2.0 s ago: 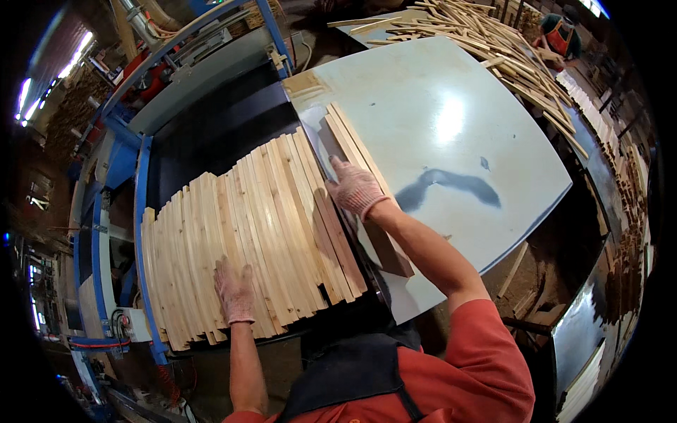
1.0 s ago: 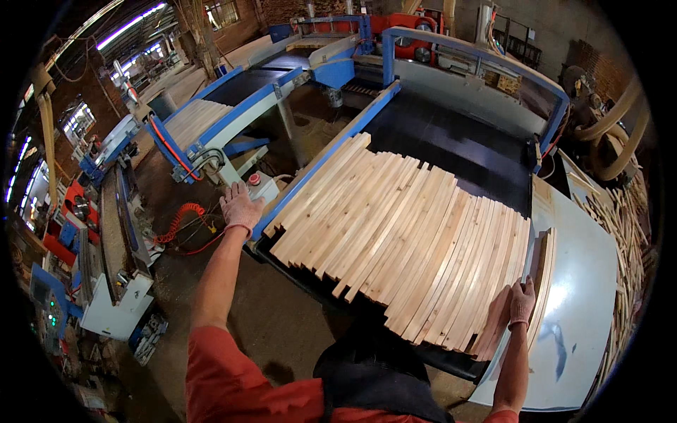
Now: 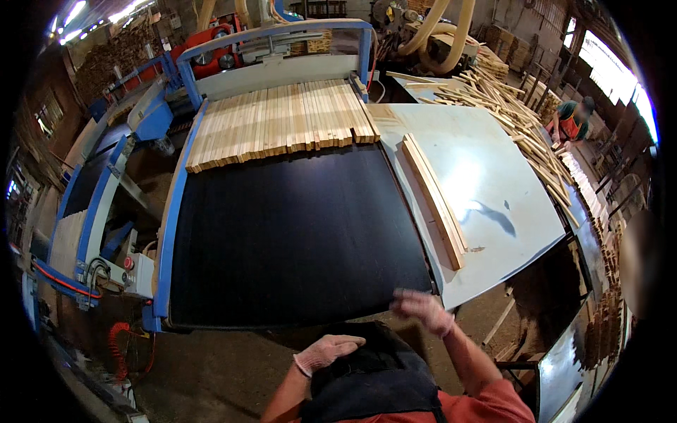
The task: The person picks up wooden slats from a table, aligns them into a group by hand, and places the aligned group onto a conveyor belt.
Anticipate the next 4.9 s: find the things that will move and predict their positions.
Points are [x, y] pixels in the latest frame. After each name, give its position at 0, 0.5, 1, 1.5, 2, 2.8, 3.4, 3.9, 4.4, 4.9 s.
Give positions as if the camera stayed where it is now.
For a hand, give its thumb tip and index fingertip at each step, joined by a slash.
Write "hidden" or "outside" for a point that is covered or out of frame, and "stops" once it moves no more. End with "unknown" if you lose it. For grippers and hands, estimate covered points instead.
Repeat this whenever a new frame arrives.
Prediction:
left hand: [355, 343]/[363, 343] [445, 355]/[443, 354] [513, 326]/[508, 327] [557, 283]/[549, 282] [571, 276]/[564, 278] [589, 251]/[584, 254] [594, 220]/[591, 214] [596, 217]/[593, 210] [596, 217]/[594, 210] [593, 225]/[591, 218]
right hand: [405, 305]/[397, 293] [450, 379]/[449, 378] [465, 391]/[464, 391] [516, 354]/[513, 355] [542, 330]/[538, 333] [581, 268]/[579, 269] [598, 233]/[601, 235] [598, 233]/[600, 235] [599, 234]/[598, 231] [596, 234]/[595, 238]

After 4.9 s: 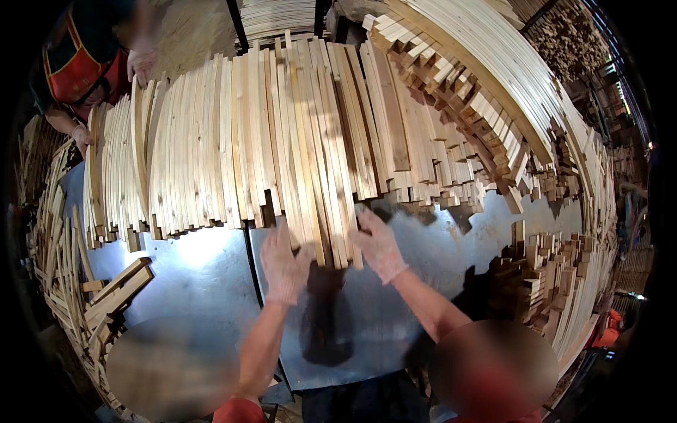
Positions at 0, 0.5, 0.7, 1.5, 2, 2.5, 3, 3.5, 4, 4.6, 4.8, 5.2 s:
narrow bundle of wooden slats: [314, 169] [313, 201] [316, 200] [508, 273] [589, 338] [579, 327] [574, 328] [568, 343] [581, 359] hidden hidden hidden
left hand: [309, 242]/[282, 219] [290, 254]/[285, 249] [292, 239]/[292, 238] [434, 350]/[425, 317] [581, 344]/[575, 326] [568, 319]/[565, 301] [569, 324]/[567, 294] [570, 339]/[574, 307] [444, 343]/[432, 322] [256, 233]/[221, 228] [250, 215]/[213, 216] [245, 219]/[220, 219]
right hand: [350, 229]/[358, 208] [339, 261]/[353, 236] [335, 249]/[342, 232] [471, 344]/[481, 309] [570, 350]/[567, 345] [547, 355]/[552, 353] [555, 357]/[562, 349] [553, 369]/[554, 363] [488, 398]/[485, 390] [367, 245]/[386, 211] [360, 208]/[385, 173] [354, 191]/[377, 159]

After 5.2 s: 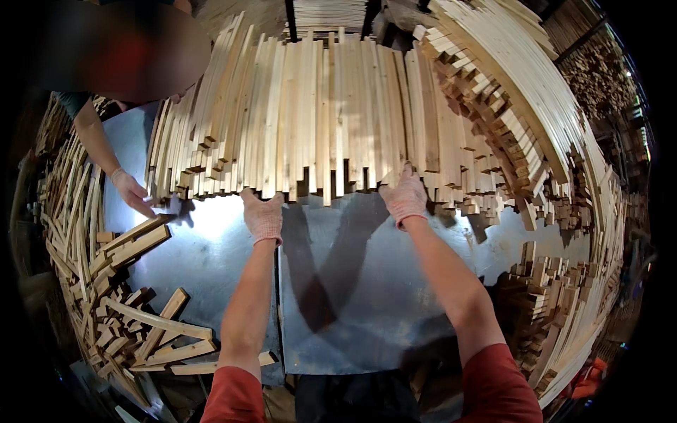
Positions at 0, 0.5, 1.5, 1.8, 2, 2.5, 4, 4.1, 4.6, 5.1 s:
wide bundle of wooden slats: [328, 116] [322, 121] [326, 259] [327, 250] [326, 252] [327, 268] outside outside hidden hidden
left hand: [279, 195]/[254, 192] [282, 197]/[257, 193] [262, 314]/[237, 298] [263, 266]/[239, 247] [269, 273]/[248, 253] [278, 291]/[267, 273] outside outside outside unknown
right hand: [387, 188]/[411, 163] [394, 188]/[411, 158] [401, 299]/[422, 274] [396, 267]/[418, 244] [396, 271]/[414, 249] [387, 287]/[395, 265] outside outside outside outside

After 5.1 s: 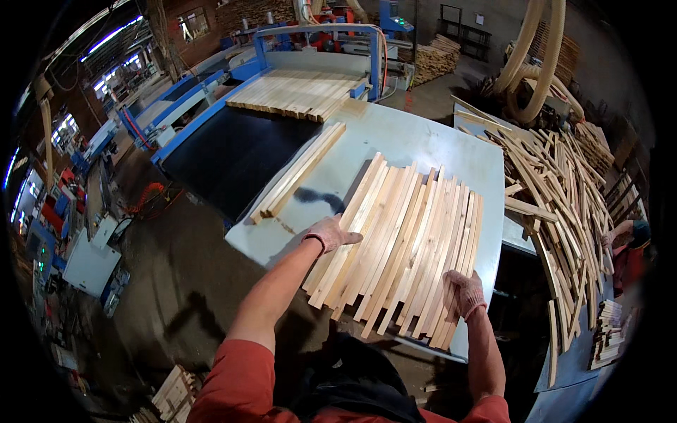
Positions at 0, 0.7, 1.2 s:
wide bundle of wooden slats: [402, 245] [350, 196] [355, 194]
left hand: [361, 240]/[339, 218] [314, 180]/[298, 173] [315, 201]/[309, 185]
right hand: [454, 273]/[457, 266] [405, 217]/[419, 218] [406, 198]/[436, 182]

